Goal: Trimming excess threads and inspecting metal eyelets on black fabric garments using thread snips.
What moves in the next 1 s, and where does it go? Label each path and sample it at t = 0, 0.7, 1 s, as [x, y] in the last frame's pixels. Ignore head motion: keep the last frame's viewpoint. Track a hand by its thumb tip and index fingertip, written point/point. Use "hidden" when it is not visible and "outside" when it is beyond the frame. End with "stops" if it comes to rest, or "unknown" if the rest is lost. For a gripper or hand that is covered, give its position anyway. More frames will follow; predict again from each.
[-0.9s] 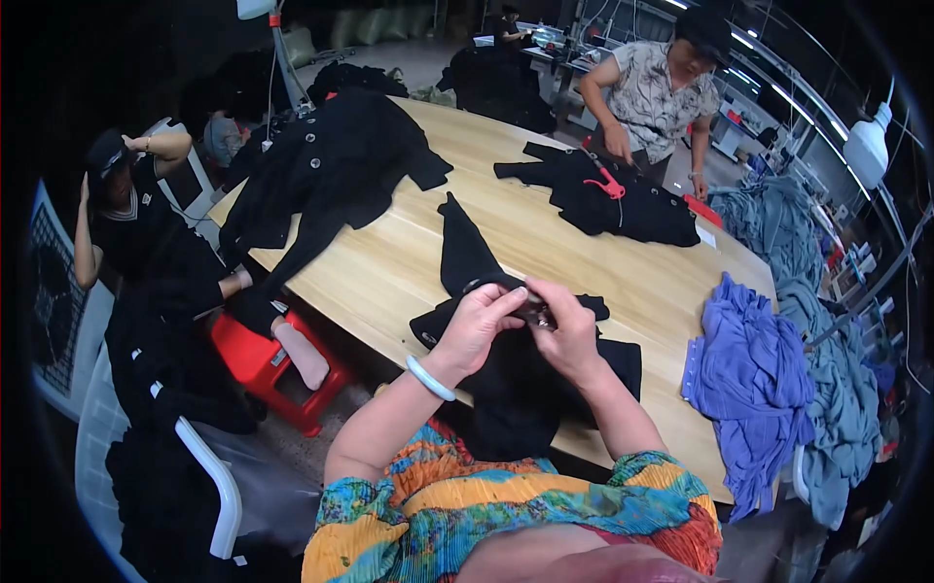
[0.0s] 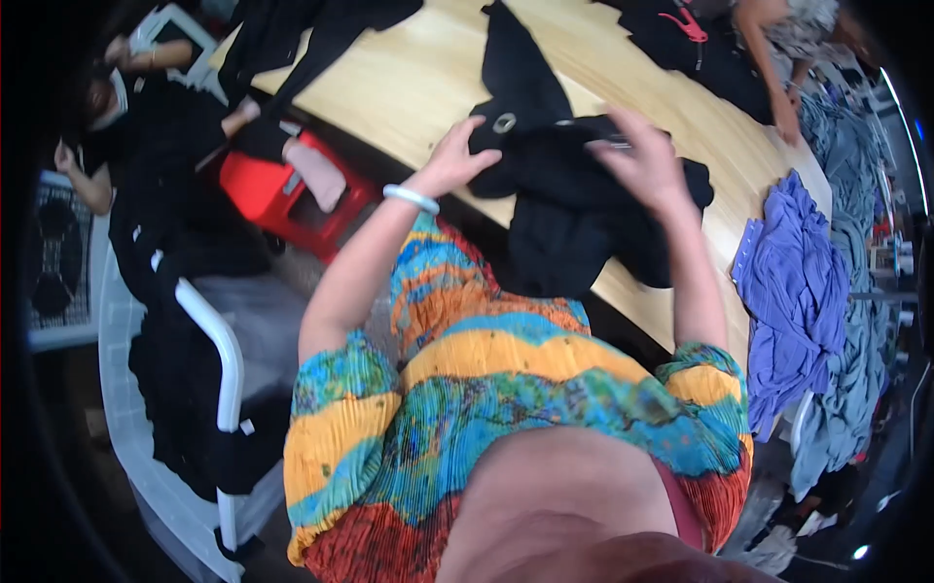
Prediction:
black garment with metal eyelets: [566, 187] [618, 153] [645, 101]
left hand: [493, 156]/[481, 119] [515, 126]/[515, 98] outside
right hand: [601, 145]/[608, 111] [744, 87]/[745, 67] [810, 121]/[810, 101]

